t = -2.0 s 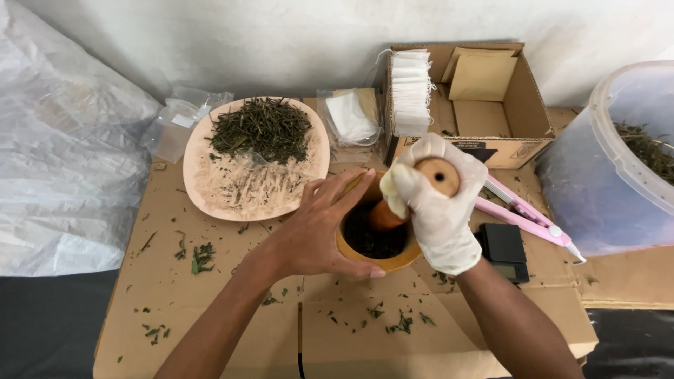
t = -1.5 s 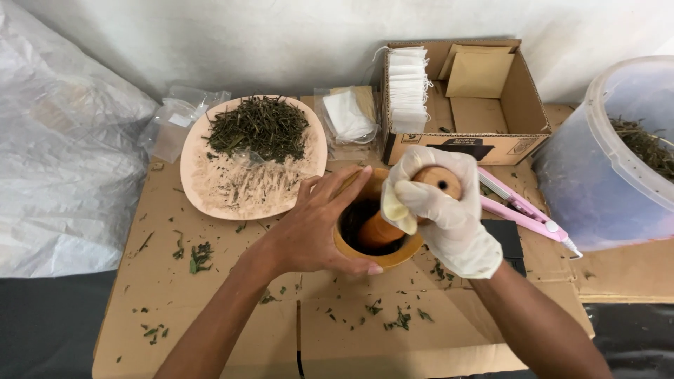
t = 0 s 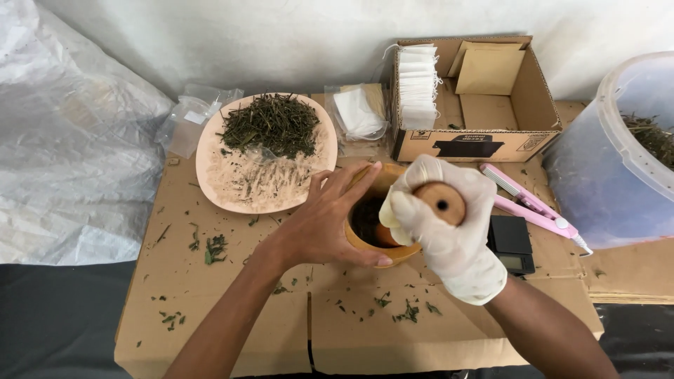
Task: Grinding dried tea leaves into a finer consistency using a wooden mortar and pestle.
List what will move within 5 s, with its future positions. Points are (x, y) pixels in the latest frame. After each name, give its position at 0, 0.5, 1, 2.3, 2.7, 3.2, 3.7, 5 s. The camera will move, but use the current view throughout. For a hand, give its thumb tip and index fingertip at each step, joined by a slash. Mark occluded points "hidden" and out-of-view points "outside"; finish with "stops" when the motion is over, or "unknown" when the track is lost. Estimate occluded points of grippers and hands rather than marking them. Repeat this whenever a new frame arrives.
wooden pestle: (414, 218) (396, 181) (391, 189) (424, 197) (388, 171) (401, 176) (423, 187) (404, 181)
left hand: (390, 273)/(380, 168) (390, 269)/(377, 169) (404, 269)/(372, 176) (387, 272)/(385, 145) (384, 269)/(378, 155) (387, 271)/(377, 146) (385, 271)/(383, 149) (387, 272)/(382, 158)
right hand: (380, 197)/(389, 210) (387, 128)/(392, 144) (355, 159)/(363, 172) (380, 172)/(392, 184) (379, 126)/(380, 150) (392, 137)/(387, 155) (415, 163)/(420, 174) (386, 145)/(385, 164)

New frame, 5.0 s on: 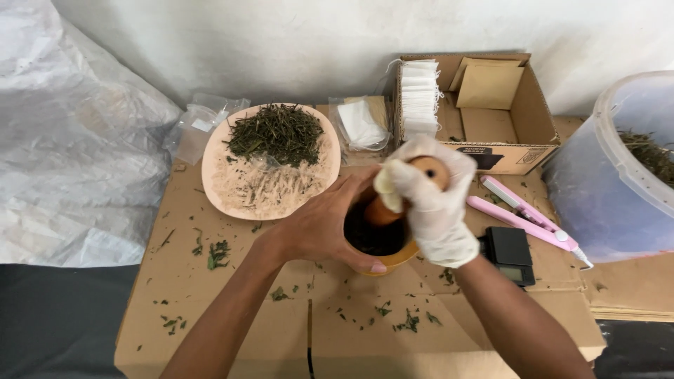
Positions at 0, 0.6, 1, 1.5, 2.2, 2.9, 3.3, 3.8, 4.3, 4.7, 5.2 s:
wooden pestle: (403, 194) (386, 204) (399, 212) (399, 208) (392, 199) (395, 192) (374, 188) (380, 199) (387, 212) (389, 193) (393, 205)
left hand: (388, 282)/(382, 172) (388, 279)/(382, 179) (389, 282)/(385, 176) (388, 282)/(382, 179) (388, 284)/(378, 172) (383, 280)/(374, 184) (390, 283)/(382, 171) (386, 282)/(378, 182) (388, 282)/(380, 188) (388, 283)/(380, 174) (387, 286)/(378, 182)
right hand: (387, 159)/(385, 177) (359, 173)/(366, 193) (389, 181)/(387, 195) (360, 180)/(367, 198) (351, 172)/(360, 183) (365, 154)/(366, 157) (352, 143)/(352, 149) (337, 175)/(344, 169) (346, 188)/(358, 192) (385, 151)/(386, 162) (352, 201)/(365, 199)

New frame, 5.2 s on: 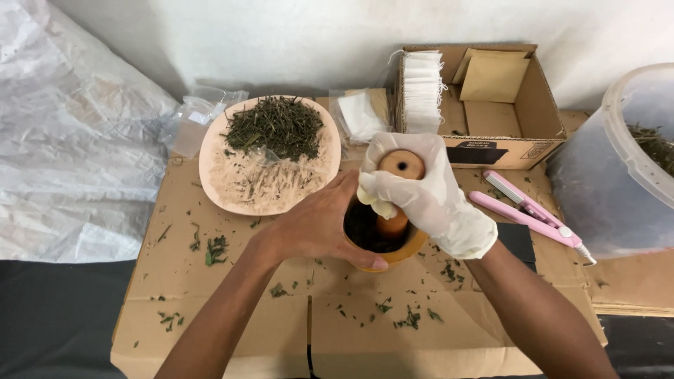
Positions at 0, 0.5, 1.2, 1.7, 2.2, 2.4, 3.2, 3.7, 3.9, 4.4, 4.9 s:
wooden pestle: (397, 197) (393, 191) (391, 197) (395, 188) (410, 200) (402, 201) (390, 200) (391, 197) (381, 191) (388, 205) (391, 221)
left hand: (390, 280)/(380, 173) (389, 279)/(382, 177) (413, 270)/(379, 169) (382, 281)/(374, 163) (389, 282)/(372, 166) (386, 282)/(374, 165) (387, 284)/(373, 169) (382, 287)/(369, 175) (385, 285)/(376, 172) (385, 282)/(372, 172) (378, 273)/(372, 166)
right hand: (354, 192)/(368, 190) (364, 164)/(372, 171) (357, 162)/(365, 178) (364, 150)/(371, 165) (403, 163)/(402, 182) (364, 178)/(375, 190) (356, 170)/(361, 183) (358, 174)/(361, 184) (334, 162)/(344, 173) (348, 200)/(358, 205) (354, 219)/(359, 226)

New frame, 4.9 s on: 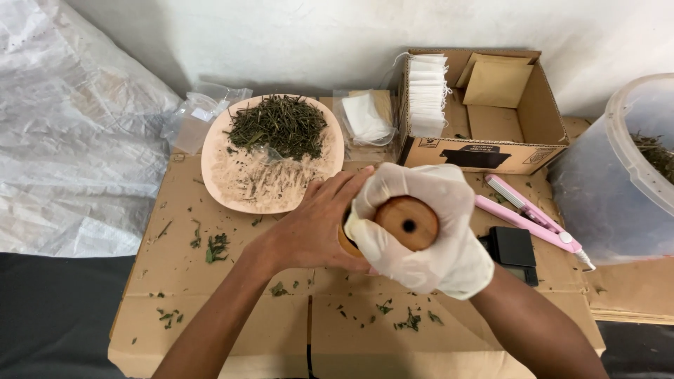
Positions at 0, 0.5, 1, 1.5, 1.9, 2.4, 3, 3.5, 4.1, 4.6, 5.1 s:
wooden pestle: (398, 223) (385, 189) (406, 191) (398, 189) (395, 185) (401, 205) (394, 193) (397, 180) (385, 196) (406, 216) (387, 209)
left hand: (381, 275)/(376, 168) (382, 273)/(372, 166) (383, 274)/(372, 170) (381, 274)/(371, 169) (382, 272)/(374, 168) (381, 275)/(379, 179) (382, 273)/(372, 170) (386, 266)/(393, 181) (384, 271)/(389, 185) (391, 280)/(382, 170) (394, 283)/(383, 177)
right hand: (362, 221)/(367, 227) (375, 141)/(381, 161) (382, 153)/(384, 172) (379, 145)/(385, 162) (396, 142)/(388, 162) (366, 181)/(370, 200) (385, 157)/(394, 169) (356, 161)/(359, 175) (346, 172)/(362, 188) (369, 206)/(380, 218) (341, 177)/(353, 190)

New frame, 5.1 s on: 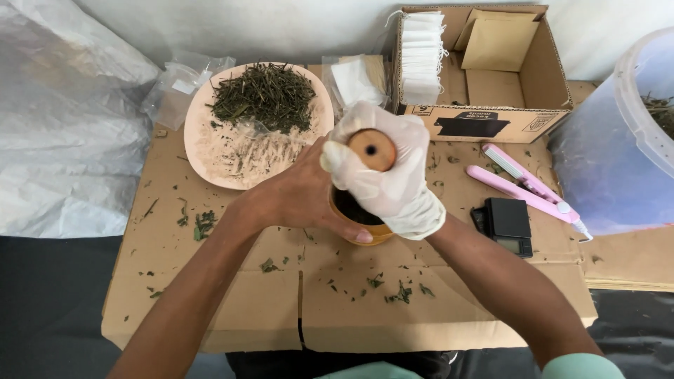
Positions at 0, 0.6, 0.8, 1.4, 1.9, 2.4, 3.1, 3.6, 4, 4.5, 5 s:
wooden pestle: (366, 174) (370, 163) (378, 155) (379, 153) (409, 160) (427, 162) (422, 169) (383, 169) (401, 148) (388, 173) (377, 142)
left hand: (378, 252)/(370, 144) (384, 258)/(374, 136) (372, 244)/(364, 138) (370, 246)/(362, 144) (374, 247)/(360, 139) (371, 234)/(372, 137) (371, 238)/(362, 135) (369, 240)/(361, 135) (371, 238)/(361, 136) (370, 239)/(363, 139) (375, 247)/(364, 143)
right hand: (315, 140)/(330, 155) (332, 121)/(345, 136) (360, 101)/(363, 117) (341, 110)/(354, 130) (397, 104)/(400, 123) (437, 112)/(437, 127) (427, 124)/(433, 143) (368, 131)/(381, 150) (375, 99)/(378, 114) (352, 141)/(366, 169) (361, 86)/(368, 97)

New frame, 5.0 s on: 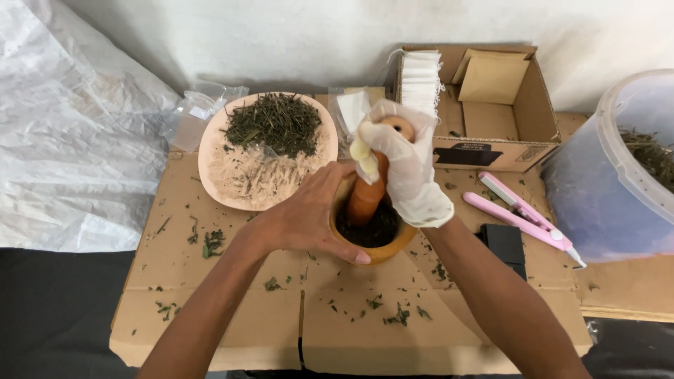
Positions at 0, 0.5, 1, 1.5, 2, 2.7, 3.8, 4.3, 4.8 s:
wooden pestle: (375, 175) (387, 180) (388, 206) (373, 187) (381, 168) (383, 171) (381, 228) (354, 210) (378, 199)
left hand: (372, 271)/(364, 173) (381, 273)/(370, 163) (379, 274)/(375, 166) (375, 274)/(372, 162) (374, 271)/(371, 164) (373, 274)/(371, 163) (372, 271)/(368, 164) (377, 272)/(372, 189) (378, 275)/(369, 169)
right hand: (361, 126)/(368, 135) (381, 130)/(378, 146) (352, 187)/(362, 188) (357, 144)/(362, 157) (374, 114)/(374, 122) (373, 122)/(374, 134) (356, 237)/(366, 236) (309, 200)/(318, 203) (330, 180)/(342, 188)

